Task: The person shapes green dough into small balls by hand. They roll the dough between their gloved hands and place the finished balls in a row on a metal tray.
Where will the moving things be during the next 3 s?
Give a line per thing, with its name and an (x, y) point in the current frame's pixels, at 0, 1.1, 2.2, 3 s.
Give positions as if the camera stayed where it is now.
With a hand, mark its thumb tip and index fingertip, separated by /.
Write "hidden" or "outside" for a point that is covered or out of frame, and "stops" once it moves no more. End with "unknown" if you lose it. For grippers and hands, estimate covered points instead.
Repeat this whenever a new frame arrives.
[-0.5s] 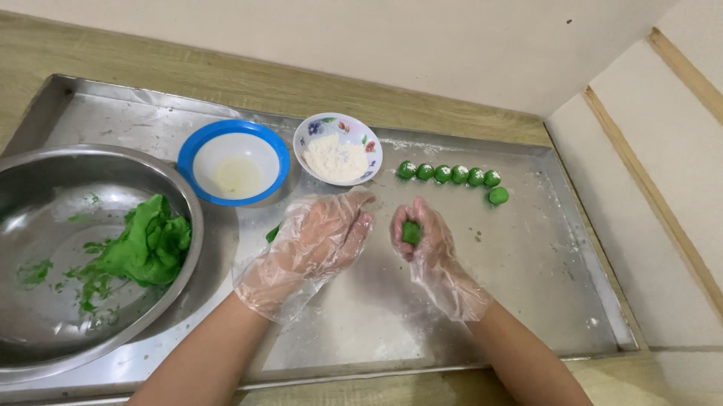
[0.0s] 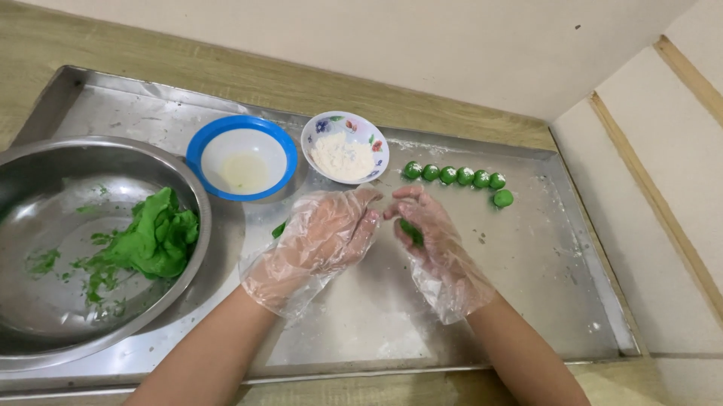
small piece of green dough: (411, 232) (373, 243) (372, 249) (372, 261)
left hand: (392, 228)/(390, 187) (395, 261)/(398, 196) (407, 253)/(395, 231) (392, 259)/(401, 227)
right hand: (401, 203)/(397, 199) (378, 239)/(369, 220) (371, 251)/(371, 242) (376, 241)/(378, 246)

